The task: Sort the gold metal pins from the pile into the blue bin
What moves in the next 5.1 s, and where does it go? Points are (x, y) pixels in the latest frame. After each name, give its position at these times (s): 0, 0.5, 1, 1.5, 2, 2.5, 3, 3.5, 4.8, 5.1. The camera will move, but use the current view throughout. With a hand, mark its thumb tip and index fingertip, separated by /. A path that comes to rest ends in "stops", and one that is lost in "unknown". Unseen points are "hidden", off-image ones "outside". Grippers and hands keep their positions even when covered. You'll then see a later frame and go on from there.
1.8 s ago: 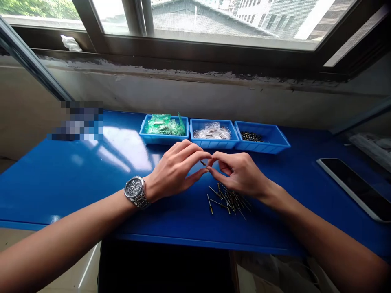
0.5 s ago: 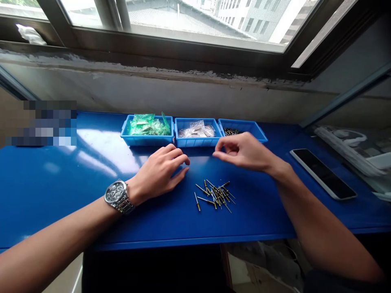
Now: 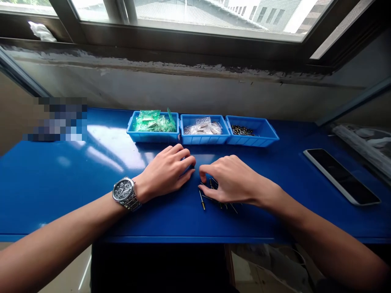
gold metal pin: hidden hidden hidden (208, 170) (201, 160) (196, 158) stops
left hand: (194, 170)/(194, 166) (194, 170)/(193, 167) (194, 169)/(194, 166) (194, 166)/(196, 166) (200, 164)/(200, 164) (196, 159)/(197, 159) stops
right hand: (204, 184)/(208, 184) (202, 182)/(206, 185) (201, 180)/(210, 185) (207, 166)/(208, 166) (203, 161)/(207, 162) (199, 166)/(200, 164) (202, 161)/(204, 160) (203, 161)/(205, 160) (198, 165)/(198, 162) (199, 162)/(200, 159)

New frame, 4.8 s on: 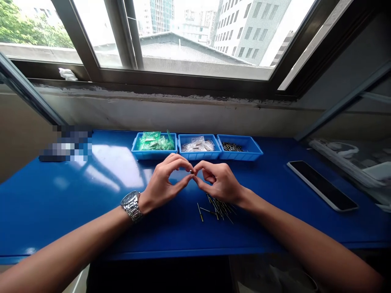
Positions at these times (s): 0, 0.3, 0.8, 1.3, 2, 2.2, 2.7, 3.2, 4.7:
gold metal pin: (192, 173) (193, 172) (195, 175) (193, 172) (193, 172) (194, 170) (229, 149) (230, 162) hidden
left hand: (193, 174)/(195, 173) (193, 172)/(194, 171) (195, 177)/(195, 175) (195, 174)/(196, 172) (194, 176)/(192, 174) (193, 173)/(192, 169) (186, 160)/(188, 151) (177, 167)/(183, 164) (206, 175)/(202, 173)
right hand: (195, 179)/(195, 176) (196, 176)/(196, 173) (198, 176)/(198, 174) (194, 178)/(195, 175) (195, 174)/(195, 172) (195, 174)/(196, 172) (232, 148)/(233, 146) (231, 166)/(232, 167) (204, 176)/(203, 170)

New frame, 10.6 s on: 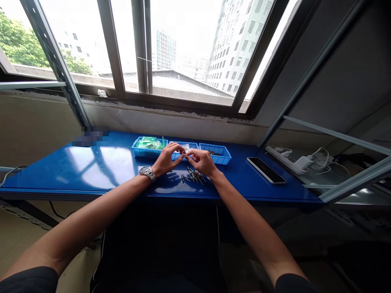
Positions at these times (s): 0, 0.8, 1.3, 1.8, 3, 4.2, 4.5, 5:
gold metal pin: hidden hidden hidden (189, 152) hidden (181, 150) stops
left hand: (185, 155)/(185, 154) (183, 153)/(184, 152) (183, 153)/(184, 153) (181, 151)/(183, 152) (173, 145)/(176, 146) (183, 150)/(180, 149) (182, 150)/(180, 150) (183, 153)/(182, 153)
right hand: (186, 158)/(185, 158) (198, 161)/(200, 164) (198, 171)/(198, 172) (191, 155)/(192, 154) (175, 168)/(170, 166) (182, 150)/(183, 151) stops

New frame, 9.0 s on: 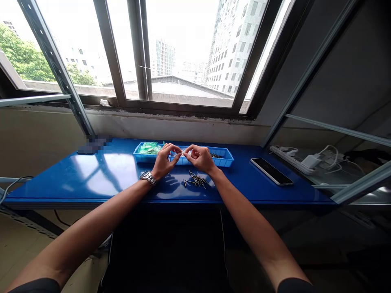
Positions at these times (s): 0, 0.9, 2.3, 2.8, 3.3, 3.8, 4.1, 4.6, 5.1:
gold metal pin: (183, 153) (200, 146) hidden hidden hidden hidden hidden hidden hidden
gold metal pin: (185, 183) (185, 183) (183, 183) (184, 173) (185, 156) stops
right hand: (184, 155)/(185, 155) (201, 149)/(202, 150) (185, 178)/(183, 179) (184, 172)/(184, 171) (187, 158)/(188, 158) stops

